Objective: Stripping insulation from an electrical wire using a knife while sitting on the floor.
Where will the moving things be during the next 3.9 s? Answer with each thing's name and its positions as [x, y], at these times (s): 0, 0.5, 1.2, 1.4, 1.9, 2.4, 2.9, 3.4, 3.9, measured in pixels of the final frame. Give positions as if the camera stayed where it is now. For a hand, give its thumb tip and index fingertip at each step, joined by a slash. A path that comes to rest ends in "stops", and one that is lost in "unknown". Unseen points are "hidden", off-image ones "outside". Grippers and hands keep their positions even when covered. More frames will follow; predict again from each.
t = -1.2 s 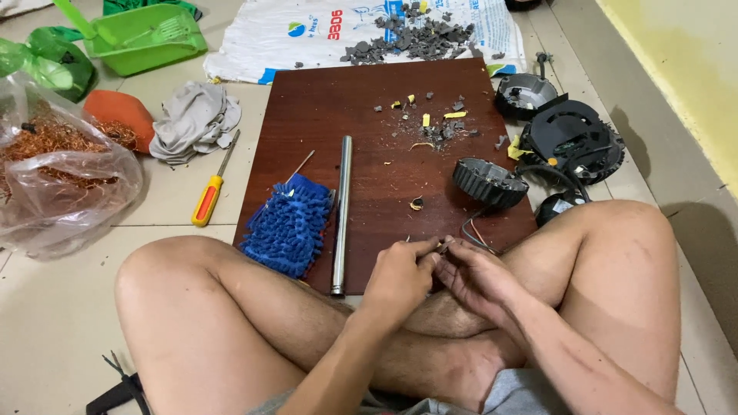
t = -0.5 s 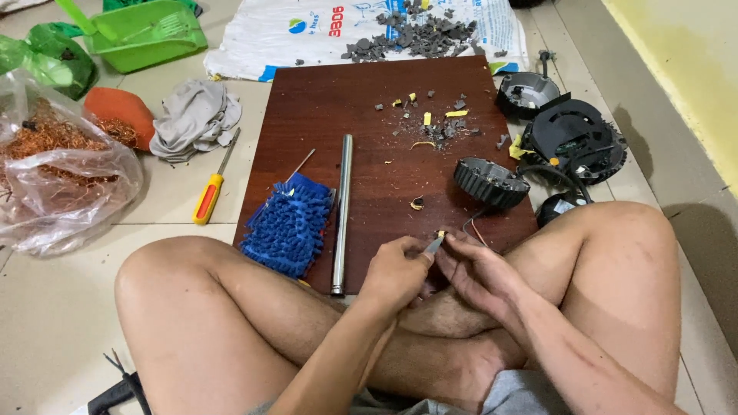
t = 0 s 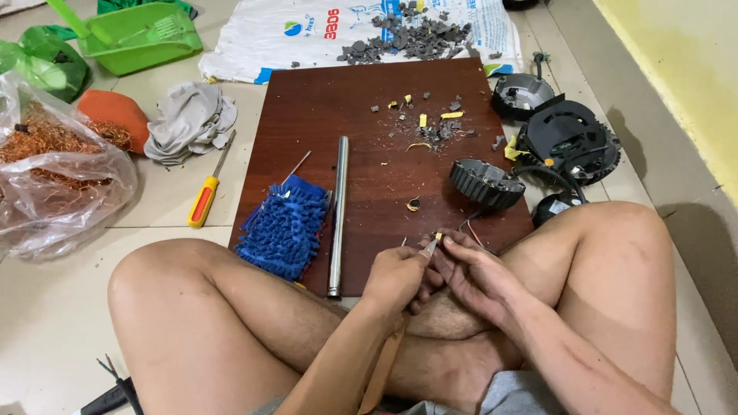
wooden-handled knife: [400, 319] [404, 321] [408, 324] [409, 325] [421, 326] [442, 329] [431, 326] [426, 327] [415, 327]

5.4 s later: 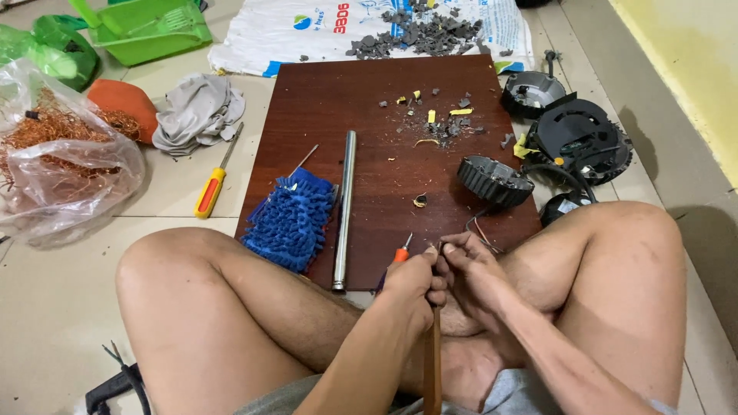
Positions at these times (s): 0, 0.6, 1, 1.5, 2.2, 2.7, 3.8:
wooden-handled knife: [434, 325] [429, 327] [435, 330] [454, 328] [360, 293] [361, 287] [426, 277]
small yellow-taped wire coil: [443, 243] [445, 241] [445, 243] [444, 242] [385, 207] [386, 206] [462, 230]
left hand: [425, 250]/[437, 261] [430, 253]/[440, 264] [430, 256]/[439, 260] [436, 257]/[439, 258] [355, 225]/[364, 235] [336, 234]/[347, 237] [454, 247]/[447, 228]
right hand: [448, 247]/[446, 239] [451, 241]/[449, 233] [451, 244]/[449, 236] [455, 243]/[452, 235] [432, 241]/[435, 226] [386, 218]/[385, 203] [480, 231]/[465, 229]

